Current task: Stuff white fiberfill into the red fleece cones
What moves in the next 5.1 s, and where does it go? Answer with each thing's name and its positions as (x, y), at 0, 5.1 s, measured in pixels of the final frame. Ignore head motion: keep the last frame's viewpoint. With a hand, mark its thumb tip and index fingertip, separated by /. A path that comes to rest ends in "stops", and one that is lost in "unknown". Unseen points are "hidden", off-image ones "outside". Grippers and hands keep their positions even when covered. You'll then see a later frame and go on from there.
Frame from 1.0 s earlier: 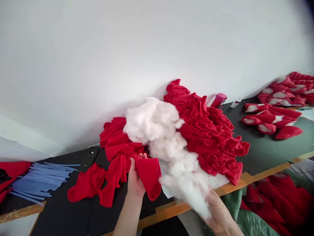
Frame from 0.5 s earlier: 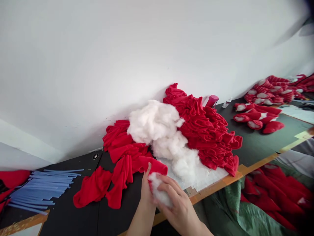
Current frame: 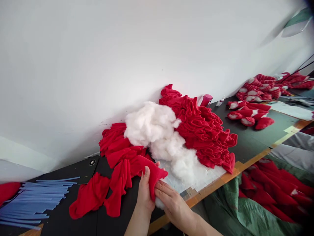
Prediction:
large clump of white fiberfill: (159, 201) (162, 180)
left hand: (151, 166)/(158, 164) (158, 170)/(156, 165)
right hand: (161, 197)/(149, 193) (186, 186)/(179, 178)

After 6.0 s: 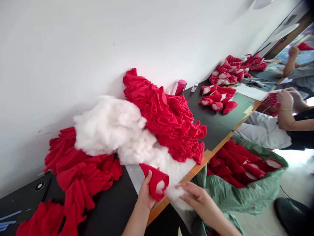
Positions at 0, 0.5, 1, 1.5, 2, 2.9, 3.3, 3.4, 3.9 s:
red fleece cone: (156, 180) (134, 202) (122, 226) (114, 218) (119, 196) (116, 192) (125, 194) (125, 195) (131, 191)
wispy tuft of white fiberfill: (177, 196) (142, 210) (137, 213) (130, 217) (123, 222) (112, 213) (122, 206) (122, 205) hidden
right hand: (181, 192)/(177, 190) (147, 229)/(132, 218) outside/(112, 227) (130, 228)/(120, 216) (122, 213)/(125, 196) (122, 206)/(124, 187) (132, 199)/(135, 193) (134, 201)/(135, 195) (135, 194)/(138, 188)

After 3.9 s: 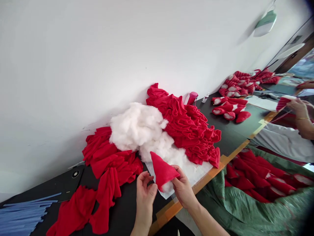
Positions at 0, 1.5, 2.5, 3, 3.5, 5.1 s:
red fleece cone: (162, 171) (151, 183) (154, 183) (150, 185) (153, 185) (142, 182)
left hand: (152, 181)/(151, 173) (150, 177)/(142, 165) (145, 179)/(145, 169) (141, 178)/(141, 168) (148, 180)/(148, 172) (143, 176)/(143, 172)
right hand: (167, 172)/(168, 170) (156, 197)/(142, 199) (155, 192)/(143, 182) (159, 202)/(146, 192) (161, 196)/(147, 189) unknown

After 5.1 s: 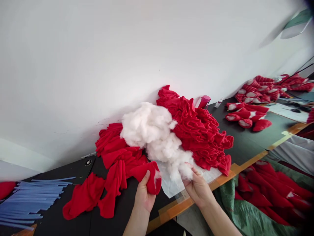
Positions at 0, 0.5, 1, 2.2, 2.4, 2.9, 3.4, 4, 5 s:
red fleece cone: (149, 176) (158, 177) (163, 171) (166, 178) (156, 179) (160, 180) (160, 180) (172, 199) hidden
small tuft of white fiberfill: hidden (166, 179) (164, 176) (173, 179) (167, 181) hidden hidden hidden hidden
left hand: (150, 170)/(150, 167) (156, 172)/(162, 169) (162, 177)/(158, 171) (153, 173)/(161, 174) (155, 172)/(156, 168) (161, 178)/(160, 171) (161, 178)/(155, 172) (176, 202)/(173, 193) (147, 206)/(146, 203)

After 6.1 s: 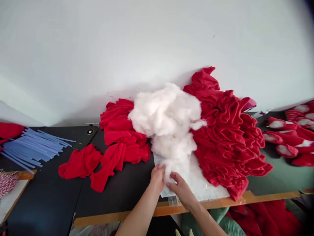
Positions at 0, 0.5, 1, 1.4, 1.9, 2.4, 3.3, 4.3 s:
red fleece cone: (101, 178) (101, 178) (101, 178) (101, 178) (104, 177) (119, 191) (168, 182) (152, 193)
small ball of white fiberfill: (169, 174) (165, 174) (141, 194) (168, 180) (131, 211) (138, 177) (172, 167) (160, 199)
left hand: (165, 162)/(165, 163) (165, 169)/(161, 164) (145, 181)/(142, 184) (147, 178)/(145, 169) (98, 179)/(105, 178) (116, 196)/(122, 192) (166, 174)/(173, 171) (149, 180)/(152, 180)
right hand: (166, 183)/(167, 176) (169, 181)/(170, 181) (133, 196)/(135, 195) (166, 181)/(168, 174) (129, 214)/(134, 208) (152, 170)/(148, 164) (172, 168)/(168, 164) (161, 202)/(156, 200)

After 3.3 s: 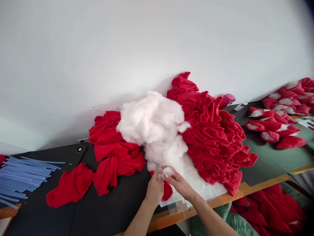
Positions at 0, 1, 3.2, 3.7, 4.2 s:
red fleece cone: (165, 189) (146, 207) (132, 231) (130, 232) (129, 222)
small ball of white fiberfill: (166, 173) (153, 212) hidden hidden hidden
left hand: (161, 182)/(167, 177) (142, 193)/(145, 192) (109, 199)/(115, 193) (114, 205)/(116, 188) (118, 210)/(114, 190)
right hand: (164, 175)/(160, 172) (152, 217)/(148, 215) unknown

